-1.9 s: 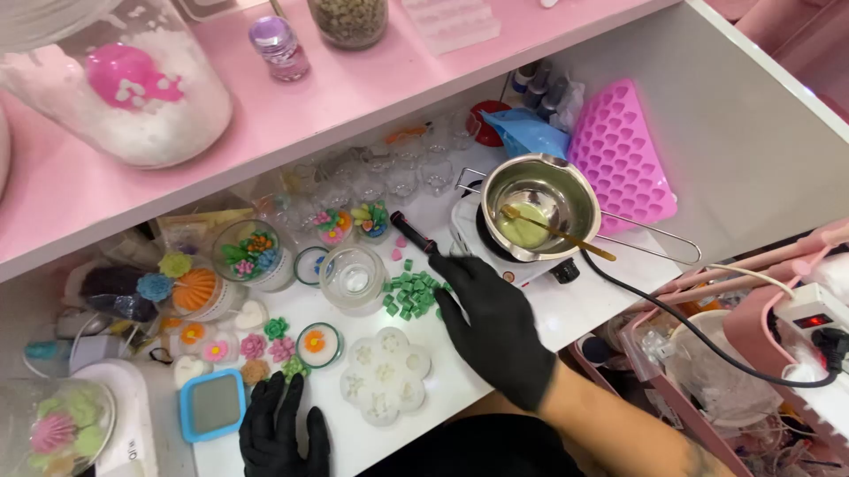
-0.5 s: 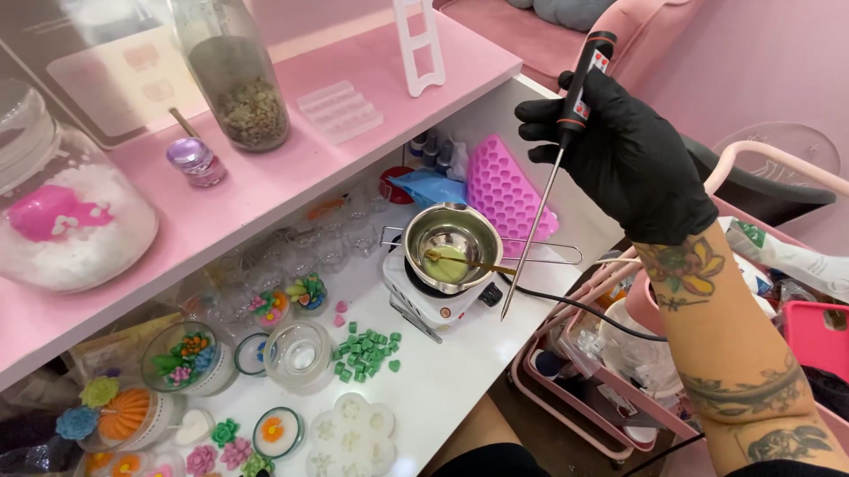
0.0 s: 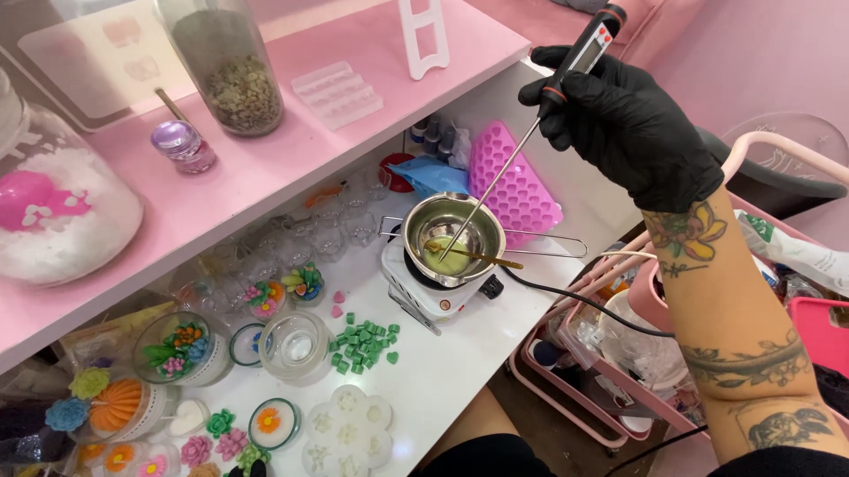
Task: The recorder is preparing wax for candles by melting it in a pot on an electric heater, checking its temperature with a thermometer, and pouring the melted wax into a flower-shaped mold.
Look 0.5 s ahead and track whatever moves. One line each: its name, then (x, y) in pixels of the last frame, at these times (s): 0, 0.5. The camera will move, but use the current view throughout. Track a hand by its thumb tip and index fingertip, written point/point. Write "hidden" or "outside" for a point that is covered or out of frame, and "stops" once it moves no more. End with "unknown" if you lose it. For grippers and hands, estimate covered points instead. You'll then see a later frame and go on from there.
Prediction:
right hand: (574, 76)/(543, 59) (580, 81)/(555, 82)

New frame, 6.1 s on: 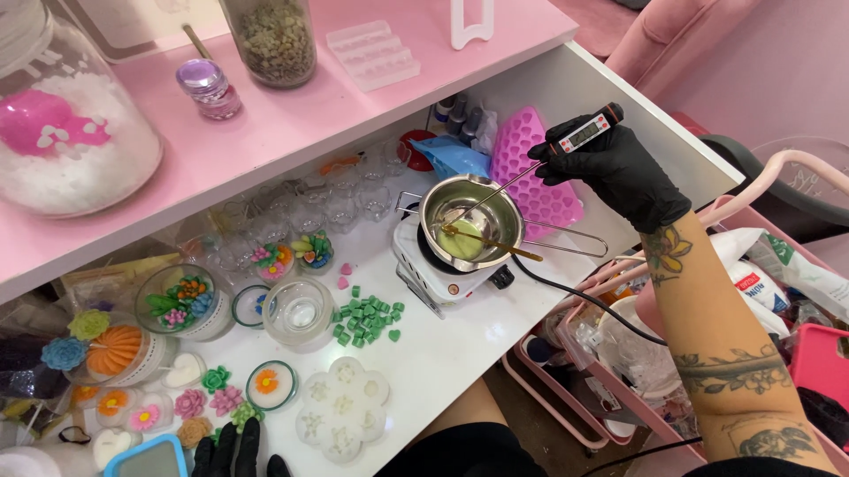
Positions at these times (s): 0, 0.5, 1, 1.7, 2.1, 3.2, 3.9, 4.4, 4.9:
black digital probe thermometer: (557, 150) (559, 151) (556, 152) (568, 147) (578, 147) (578, 152) (573, 162) (583, 163) (581, 160)
right hand: (558, 151)/(550, 137) (559, 152)/(552, 137) (561, 158)/(553, 140) (572, 154)/(562, 135) (581, 159)/(574, 136) (578, 163)/(572, 139) (579, 171)/(572, 150) (587, 169)/(576, 153) (586, 171)/(578, 152)

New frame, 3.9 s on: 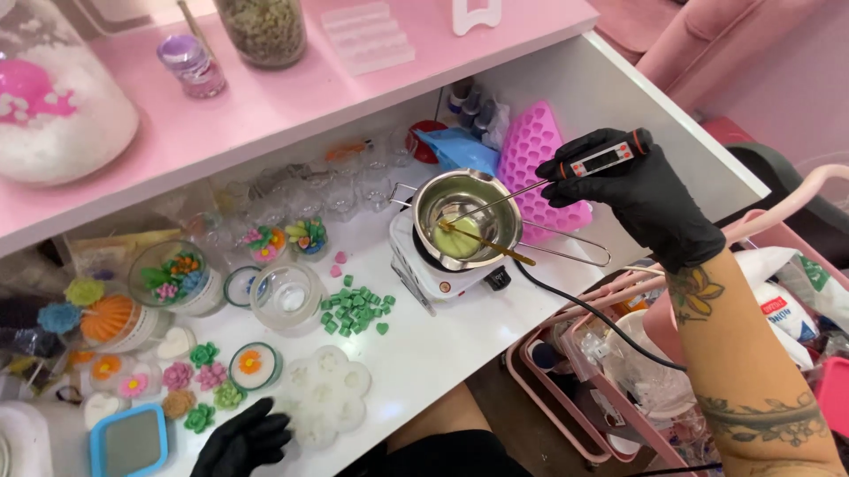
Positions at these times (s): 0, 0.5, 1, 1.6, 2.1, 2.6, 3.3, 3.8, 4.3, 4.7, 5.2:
black digital probe thermometer: (564, 171) (575, 173) (575, 169) (441, 338) (414, 295) (407, 304) stops
pink silicone heart mold: (541, 170) (541, 170) (541, 170) (541, 170) (541, 170) (541, 170) (543, 161) (566, 171) (537, 229) (501, 247) (501, 247)
right hand: (570, 181)/(566, 158) (580, 179)/(572, 162) (579, 181)/(574, 160) (441, 339)/(420, 314) (413, 321)/(402, 295) (582, 286)/(584, 265) (576, 222)/(577, 217) (615, 211)/(630, 208) (585, 265)/(576, 240) (633, 227)/(614, 208) (537, 261)/(526, 270)

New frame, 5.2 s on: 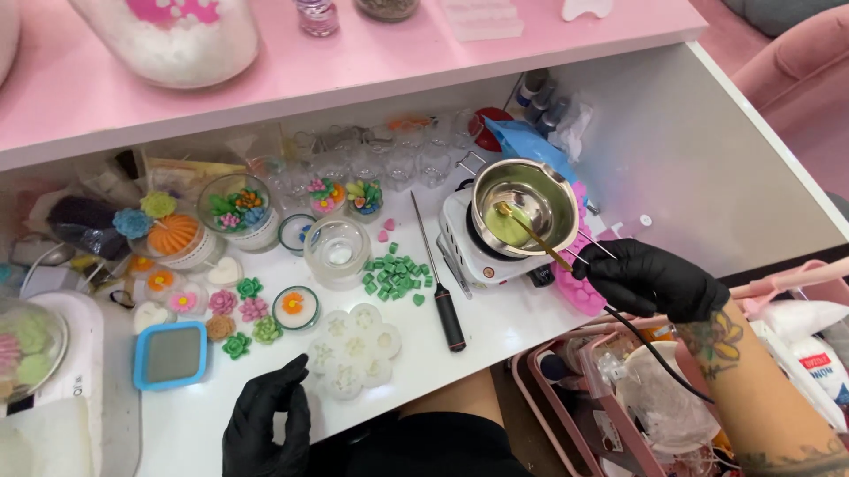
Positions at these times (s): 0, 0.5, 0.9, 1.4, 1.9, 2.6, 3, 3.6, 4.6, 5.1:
steel melting pot with wire handle: (524, 208) (373, 247) (283, 264) (292, 264) (360, 264) (429, 268) (425, 274) (443, 265) (413, 285) (398, 294)
long gold spoon: (535, 236) (396, 279) (314, 285) (320, 291) (329, 329) (367, 328) (366, 334) (377, 330) (363, 348) (360, 353)
left hand: (300, 395)/(298, 362) (376, 362)/(414, 385) (284, 390)/(319, 416) (254, 408)/(280, 434) (261, 423)/(267, 458) (308, 394)/(308, 422) (305, 398)/(306, 424) (315, 395)/(310, 407) (294, 433)/(286, 433) (293, 432)/(284, 438)
right hand: (595, 271)/(580, 278) (451, 341)/(438, 342) (364, 362)/(353, 365) (364, 362)/(355, 361) (425, 377)/(410, 372) (476, 373)/(467, 364) (471, 374)/(462, 369) (491, 364)/(480, 354) (467, 380)/(456, 369) (455, 382)/(446, 365)

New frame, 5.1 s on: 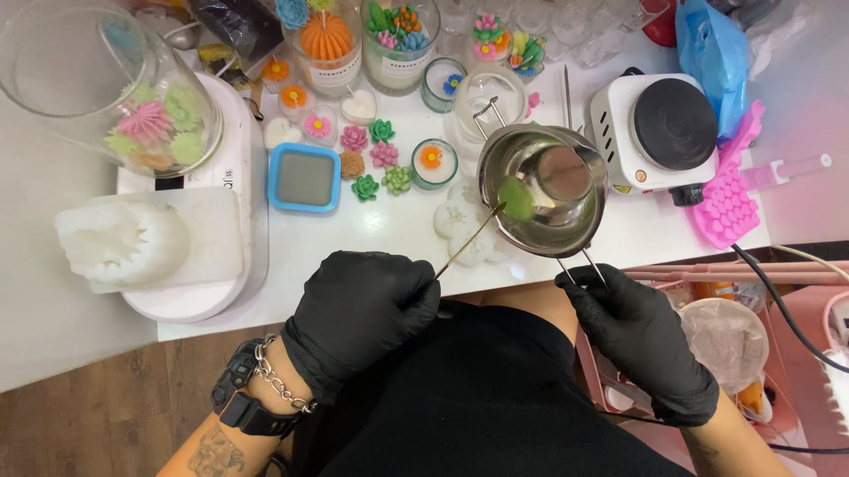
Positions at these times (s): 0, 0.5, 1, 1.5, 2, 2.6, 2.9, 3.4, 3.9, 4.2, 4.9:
steel melting pot with wire handle: (543, 189) (540, 191) (538, 189) (534, 188) (537, 186) (536, 186) (532, 188) (527, 191) (523, 186) (519, 186) (513, 184)
long gold spoon: (468, 242) (466, 244) (467, 244) (464, 246) (464, 244) (461, 246) (459, 247) (455, 248) (449, 250) (452, 254) (444, 247)
left hand: (431, 291)/(417, 294) (429, 295)/(415, 298) (429, 301)/(416, 301) (426, 308)/(415, 307) (426, 309)/(413, 309) (420, 310)/(413, 312) (421, 313)/(410, 312) (417, 310)/(407, 311) (414, 310)/(406, 312) (417, 310)/(415, 313) (410, 315)/(403, 312)
right hand: (576, 297)/(566, 279) (574, 297)/(568, 275) (577, 300)/(573, 273) (576, 301)/(577, 265) (582, 306)/(581, 264) (582, 307)/(583, 266) (582, 309)/(582, 268) (577, 309)/(576, 271) (574, 306)/(572, 264) (567, 295)/(564, 264) (567, 287)/(562, 261)

